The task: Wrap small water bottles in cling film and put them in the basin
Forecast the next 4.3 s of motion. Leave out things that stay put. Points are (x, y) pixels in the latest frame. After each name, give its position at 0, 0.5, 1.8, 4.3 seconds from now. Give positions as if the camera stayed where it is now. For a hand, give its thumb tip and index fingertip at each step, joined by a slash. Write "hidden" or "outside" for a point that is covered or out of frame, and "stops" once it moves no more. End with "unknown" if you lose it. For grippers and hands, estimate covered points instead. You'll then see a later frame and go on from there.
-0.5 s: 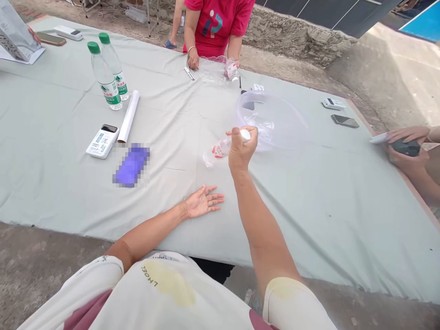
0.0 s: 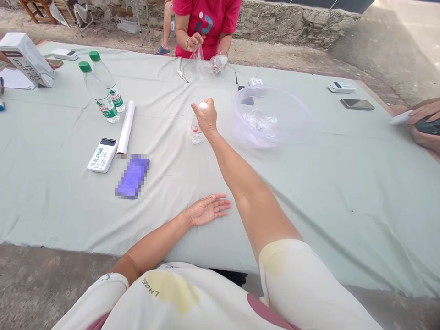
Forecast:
small water bottle with red label: (198, 125) (205, 125) (215, 104) (215, 104)
left hand: (217, 195)/(225, 196) (220, 196)/(227, 196) (229, 218)/(232, 214) (217, 236)/(222, 233)
right hand: (190, 101)/(199, 104) (193, 111)/(202, 104) (204, 146)/(208, 137) (293, 131)/(289, 126)

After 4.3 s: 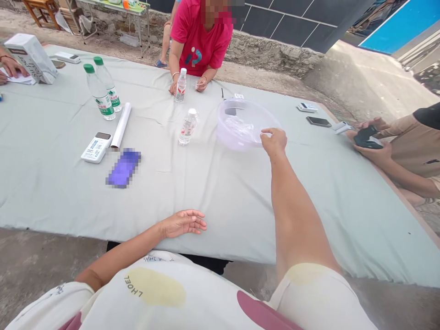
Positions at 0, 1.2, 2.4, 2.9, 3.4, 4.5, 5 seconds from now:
small water bottle with red label: (181, 85) (181, 85) (181, 85) (177, 157) (223, 170) stops
roll of cling film: (121, 126) (121, 126) (124, 111) (171, 166) (196, 181) (192, 173) (190, 166)
left hand: (198, 218)/(203, 218) (199, 217)/(206, 218) (130, 125)/(121, 119) (164, 184)/(171, 181) (192, 199)/(192, 188) (185, 192)/(193, 189) (182, 191)/(185, 183)
right hand: (264, 135)/(261, 131) (168, 131)/(172, 121) (200, 192)/(203, 184) (180, 163)/(180, 151) (202, 181)/(204, 174) (186, 189)/(187, 179) (192, 191)/(185, 183)

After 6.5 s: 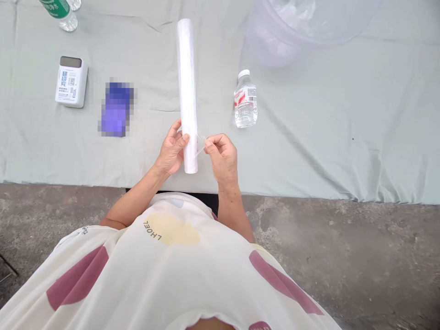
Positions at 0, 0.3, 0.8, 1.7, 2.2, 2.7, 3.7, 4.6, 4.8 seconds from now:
small water bottle with red label: (245, 100) (245, 100) (245, 100) (245, 100) (245, 100) (245, 100) (253, 108) (219, 149) (219, 149)
roll of cling film: (188, 96) (186, 113) (193, 123) (198, 130) (200, 138) (186, 138) (186, 145) (182, 145) (184, 149)
left hand: (191, 134)/(187, 121) (190, 132)/(190, 132) (199, 139)/(194, 133) (210, 150)/(200, 142) (209, 147)/(202, 145) (193, 144)/(186, 125) (197, 154)/(196, 136) (191, 150)/(189, 133) (203, 126)/(214, 117)
right hand: (205, 140)/(208, 147) (214, 136)/(213, 143) (221, 137)/(217, 143) (235, 132)/(228, 138) (237, 139)/(230, 145) (240, 140)/(236, 145) (249, 127)/(258, 111) (231, 157)/(230, 158) (232, 159)/(230, 160)

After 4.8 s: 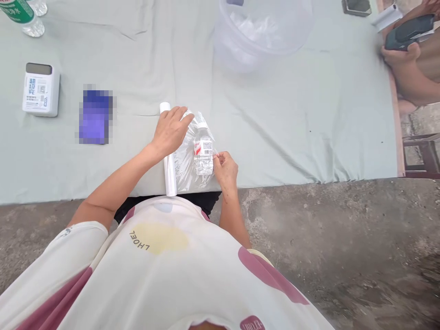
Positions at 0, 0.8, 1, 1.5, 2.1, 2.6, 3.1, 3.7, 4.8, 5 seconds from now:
small water bottle with red label: (203, 149) (203, 149) (203, 149) (203, 149) (198, 144) (201, 146) (199, 146) (187, 141) (172, 146) (168, 146)
roll of cling film: (168, 151) (168, 151) (168, 151) (168, 151) (175, 148) (165, 148) (148, 147) (147, 148) (137, 155) (132, 159)
left hand: (186, 128)/(195, 119) (211, 115)/(213, 117) (213, 112)/(214, 115) (200, 111)/(203, 115) (188, 150)/(187, 135) (165, 160)/(176, 146) (139, 167)/(144, 157) (178, 152)/(191, 149) (161, 141)/(159, 125) (147, 149)/(141, 135)
right hand: (215, 157)/(214, 159) (215, 173)/(213, 174) (217, 172)/(214, 172) (230, 151)/(227, 142) (194, 154)/(201, 138) (195, 154)/(200, 140) (193, 155)/(198, 140) (174, 160)/(180, 144) (166, 161)/(177, 141) (162, 161)/(169, 142)

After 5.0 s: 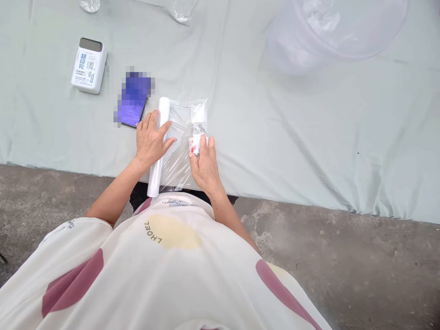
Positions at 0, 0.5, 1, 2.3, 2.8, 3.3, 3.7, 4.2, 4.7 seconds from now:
small water bottle with red label: (197, 139) (185, 140) (232, 129) (242, 131) (248, 134) (246, 136) (229, 128) (219, 126) (218, 121)
roll of cling film: (159, 147) (158, 151) (205, 126) hidden (177, 104) (182, 111) (181, 115) stops
left hand: (177, 138)/(173, 123) (168, 158)/(149, 137) (209, 136)/(200, 125) unknown
right hand: (191, 154)/(201, 135) (181, 158)/(184, 138) (226, 142)/(235, 123) (233, 142)/(241, 124) (237, 144)/(257, 126) (243, 142)/(251, 133) (231, 133)/(231, 121) (228, 87)/(218, 92) (263, 90)/(248, 99)

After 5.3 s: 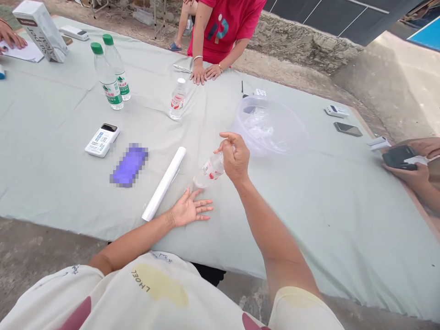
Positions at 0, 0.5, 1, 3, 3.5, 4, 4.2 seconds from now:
small water bottle with red label: (212, 168) (217, 114) (216, 68) stops
left hand: (190, 185)/(205, 191) (203, 199)/(208, 196) (204, 201)/(209, 197) (186, 218)/(195, 210) (186, 213)/(194, 208) (185, 205)/(192, 200) (185, 205)/(191, 200)
right hand: (226, 139)/(218, 136) (219, 88)/(223, 87) (222, 125)/(229, 113) unknown

